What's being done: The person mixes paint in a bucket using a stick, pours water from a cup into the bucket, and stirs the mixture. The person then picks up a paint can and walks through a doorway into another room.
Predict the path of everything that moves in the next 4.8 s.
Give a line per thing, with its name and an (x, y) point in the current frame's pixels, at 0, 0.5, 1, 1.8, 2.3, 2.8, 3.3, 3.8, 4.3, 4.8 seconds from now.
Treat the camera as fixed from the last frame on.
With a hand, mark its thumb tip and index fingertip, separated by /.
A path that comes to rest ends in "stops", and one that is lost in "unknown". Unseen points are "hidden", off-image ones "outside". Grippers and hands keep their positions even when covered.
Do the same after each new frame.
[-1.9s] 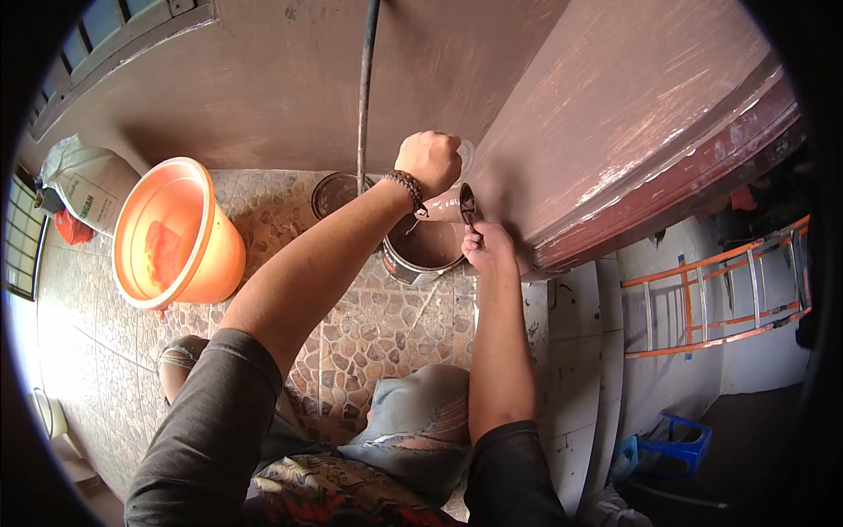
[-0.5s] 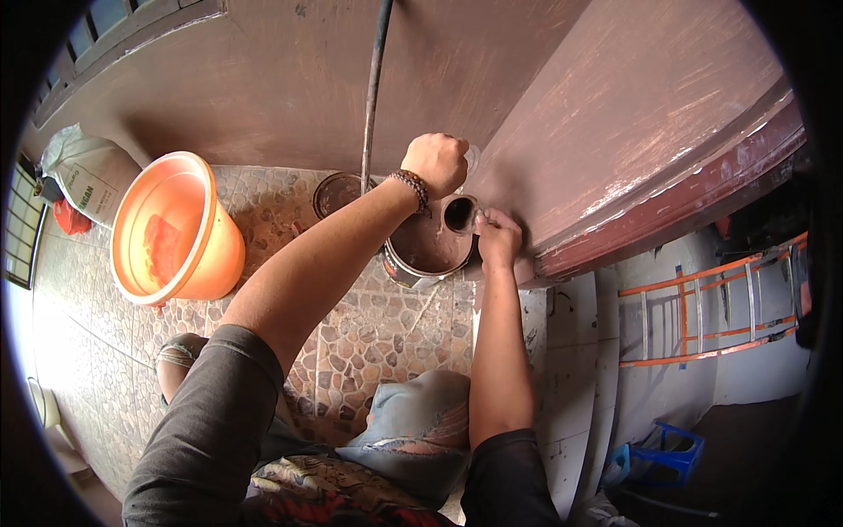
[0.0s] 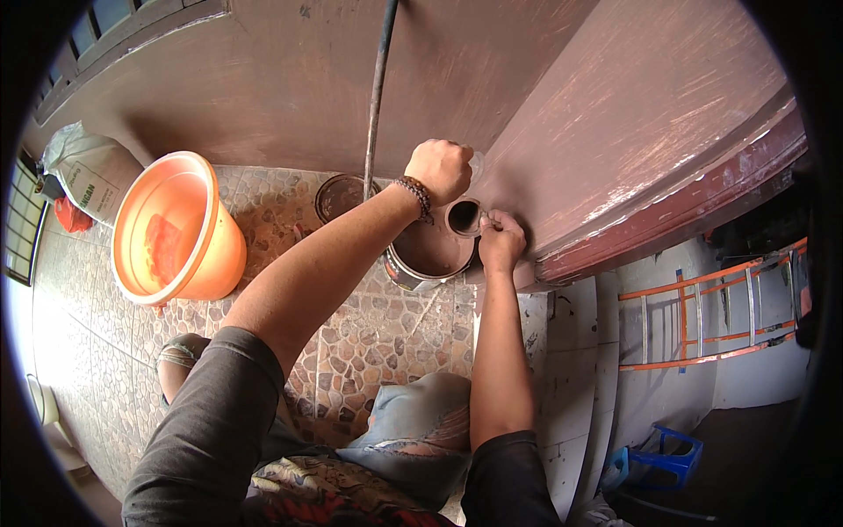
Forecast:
clear plastic cup: (470, 162) (470, 159) (467, 154) (454, 150) (443, 154) (446, 171) (359, 182) (286, 211) (267, 201) (260, 196)
brown paint-coated cup: (462, 219) (459, 217) (462, 216) (465, 215) (464, 214) (463, 211) (456, 214) (452, 215) (444, 220) (445, 221)
left hand: (463, 163)/(455, 167) (463, 163)/(455, 164) (461, 163)/(453, 163) (462, 172)/(455, 172) (459, 180)/(453, 181) (430, 163)/(424, 170) (339, 173)/(338, 186) (263, 207)/(264, 221) (242, 200)/(243, 215) (237, 193)/(233, 214)
right hand: (484, 218)/(491, 214) (482, 216)/(489, 214) (485, 218)/(491, 215) (486, 217)/(490, 216) (480, 215)/(479, 215) (482, 212)/(483, 213) (476, 213)/(475, 214) (471, 213)/(472, 213) (467, 218)/(464, 220) (465, 217)/(463, 218)

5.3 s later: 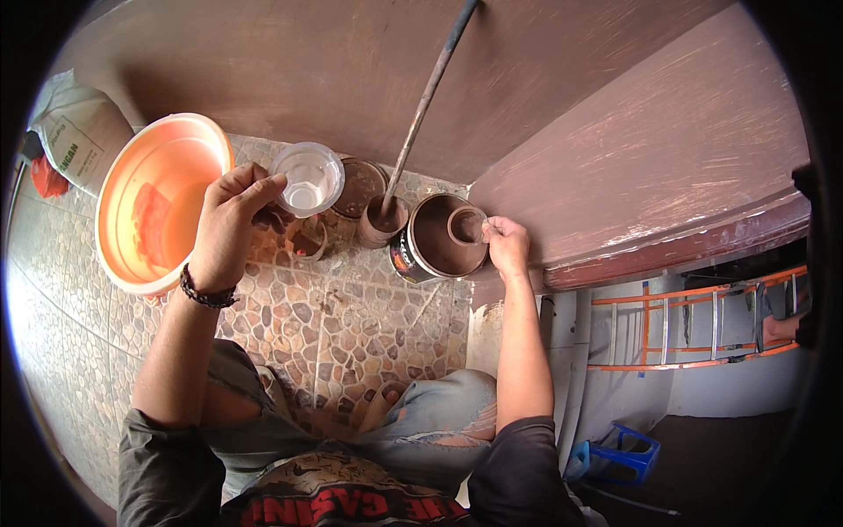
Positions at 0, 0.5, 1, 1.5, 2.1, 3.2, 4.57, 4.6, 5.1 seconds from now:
clear plastic cup: (307, 180) (290, 169) (273, 166) (267, 162) (272, 162) (147, 167) (205, 192) (202, 186) (217, 130)
brown paint-coated cup: (466, 225) (454, 216) (422, 206) (421, 203) (445, 192) (478, 211) (494, 221) (494, 220) (478, 217)
left hand: (278, 173)/(272, 199) (264, 166)/(260, 191) (248, 166)/(250, 192) (245, 162)/(247, 185) (250, 160)/(253, 186) (125, 159)/(123, 179) (188, 187)/(186, 194) (182, 178)/(181, 185) (190, 110)/(189, 122)
right hand: (486, 224)/(485, 224) (474, 210)/(477, 209) (436, 194)/(442, 195) (430, 187)/(438, 186) (405, 197)/(410, 196) (511, 221)/(505, 221) (526, 238)/(522, 238) (526, 239)/(522, 238) (504, 236)/(501, 236)

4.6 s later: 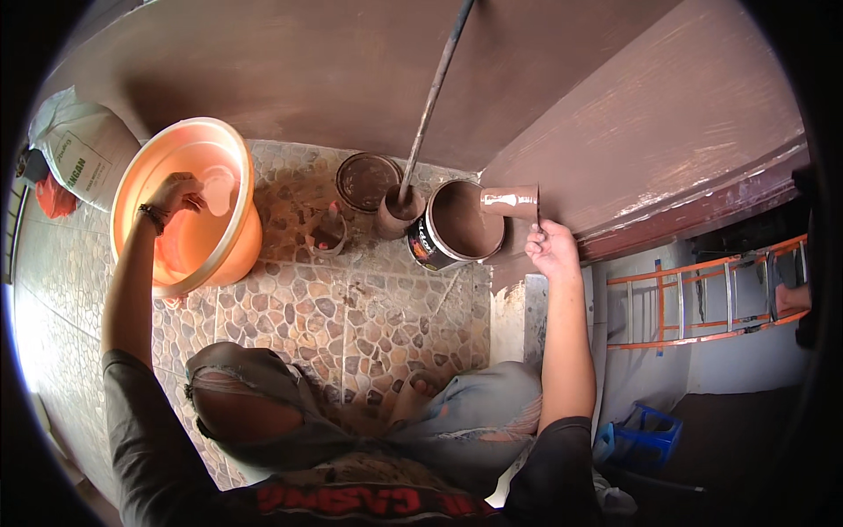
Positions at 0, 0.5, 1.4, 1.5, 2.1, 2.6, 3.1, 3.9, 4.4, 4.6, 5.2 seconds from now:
clear plastic cup: (217, 188) (235, 127) (481, 162) (488, 166) (503, 168) (493, 163) (497, 161) (498, 160) (517, 157) (521, 159) (530, 154)
brown paint-coated cup: (508, 202) (492, 200) (483, 200) (483, 200) (480, 201) (485, 197) stops
left hand: (197, 182)/(196, 190) (207, 108)/(207, 120) (476, 152)/(468, 151) (482, 156)/(474, 154) (496, 158)/(488, 156) (486, 152)/(478, 151) (492, 151)/(483, 153) (491, 150)/(481, 150) (512, 147)/(502, 148) (516, 149)/(507, 150) (524, 149)/(514, 151)
right hand: (541, 218)/(537, 217) (519, 217)/(516, 217) (508, 217)/(507, 216) (508, 217)/(507, 216) (506, 217)/(505, 216) (508, 215)/(511, 214) stops

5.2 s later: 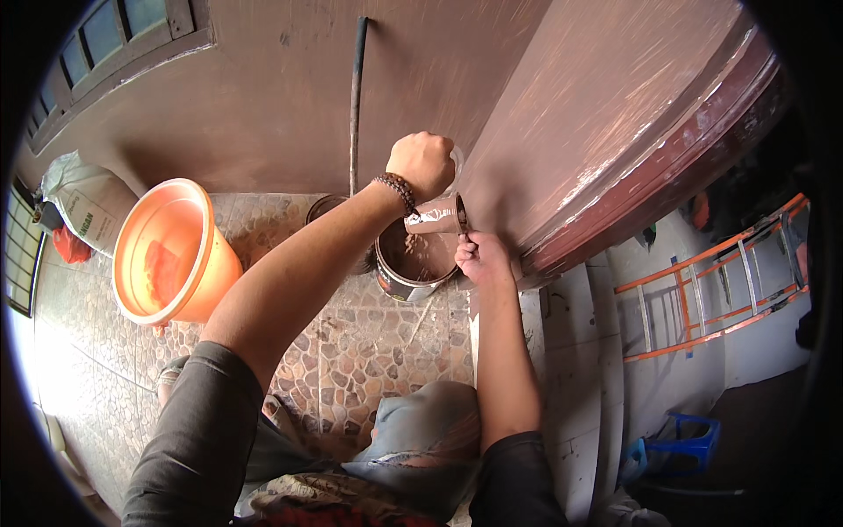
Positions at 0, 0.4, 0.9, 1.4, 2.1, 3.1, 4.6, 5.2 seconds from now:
clear plastic cup: (452, 163) (447, 170) (439, 173) (433, 171) (418, 188) (178, 194) (138, 199) (134, 198)
brown paint-coated cup: (433, 216) (438, 222) (437, 225) (434, 233) (436, 226) (404, 222) (405, 222) (387, 224)
left hand: (443, 159)/(435, 164) (437, 160)/(433, 164) (429, 173)/(423, 173) (434, 181)/(428, 180) (406, 180)/(401, 184) (160, 198)/(168, 208) (123, 208)/(131, 209) (121, 207)/(129, 207)
right hand: (466, 232)/(467, 233) (462, 225)/(461, 231) (455, 224)/(458, 225) (454, 225)/(455, 228) (455, 221)/(452, 225) (420, 211)/(425, 211) (413, 205)/(421, 205) (382, 207)/(390, 201)

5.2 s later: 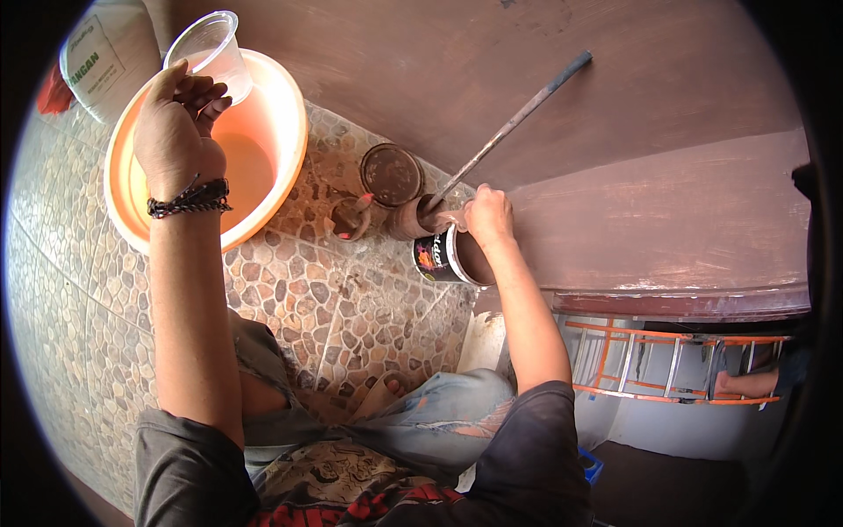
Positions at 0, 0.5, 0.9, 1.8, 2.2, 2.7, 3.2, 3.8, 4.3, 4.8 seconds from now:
clear plastic cup: (211, 58) (207, 59) (204, 59) (195, 60) (193, 55) (212, 54) (236, 58) (248, 55) (265, 61) (270, 62)
brown paint-coated cup: (468, 217) (491, 214) (486, 223) (446, 160) (421, 152) (394, 158) (393, 170) stops
long stirring stick: (504, 129) (504, 129) (504, 129) (504, 129) (504, 129) (504, 129) (504, 129) (504, 129) (545, 174) (540, 179)
left hand: (180, 64)/(194, 69) (178, 64)/(191, 71) (175, 65)/(189, 69) (167, 65)/(178, 72) (160, 60)/(162, 74) (181, 51)/(179, 76) (202, 53)/(202, 73) (215, 47)/(210, 71) (228, 52)/(237, 65) (235, 50)/(241, 66)
right hand: (473, 201)/(480, 198) (450, 201)/(454, 202) (503, 214)/(505, 217) (481, 167)/(480, 167) (446, 158)/(445, 158) (408, 163)/(402, 158) (398, 177)/(400, 166) (458, 156)/(479, 163) (477, 192)/(477, 200) (470, 195)/(469, 201)

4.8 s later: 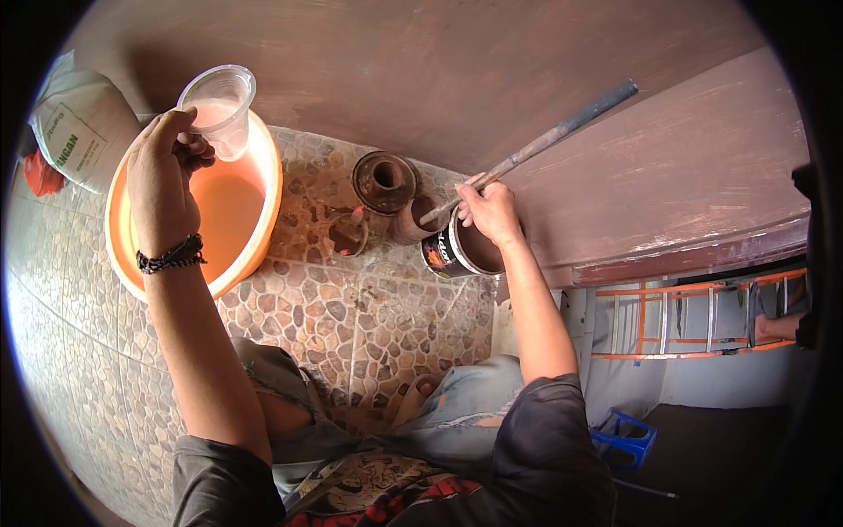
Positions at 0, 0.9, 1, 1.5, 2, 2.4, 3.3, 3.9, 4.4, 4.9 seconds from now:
clear plastic cup: (220, 111) (227, 113) (228, 113) (231, 113) (232, 113) (244, 113) stops
left hand: (185, 110)/(195, 122) (193, 110)/(204, 122) (194, 110)/(204, 122) (194, 109)/(206, 122) (200, 109)/(210, 119) (210, 109)/(219, 124) (220, 109)/(225, 126) (216, 109)/(222, 127) (219, 109)/(222, 127) (221, 108)/(227, 122)

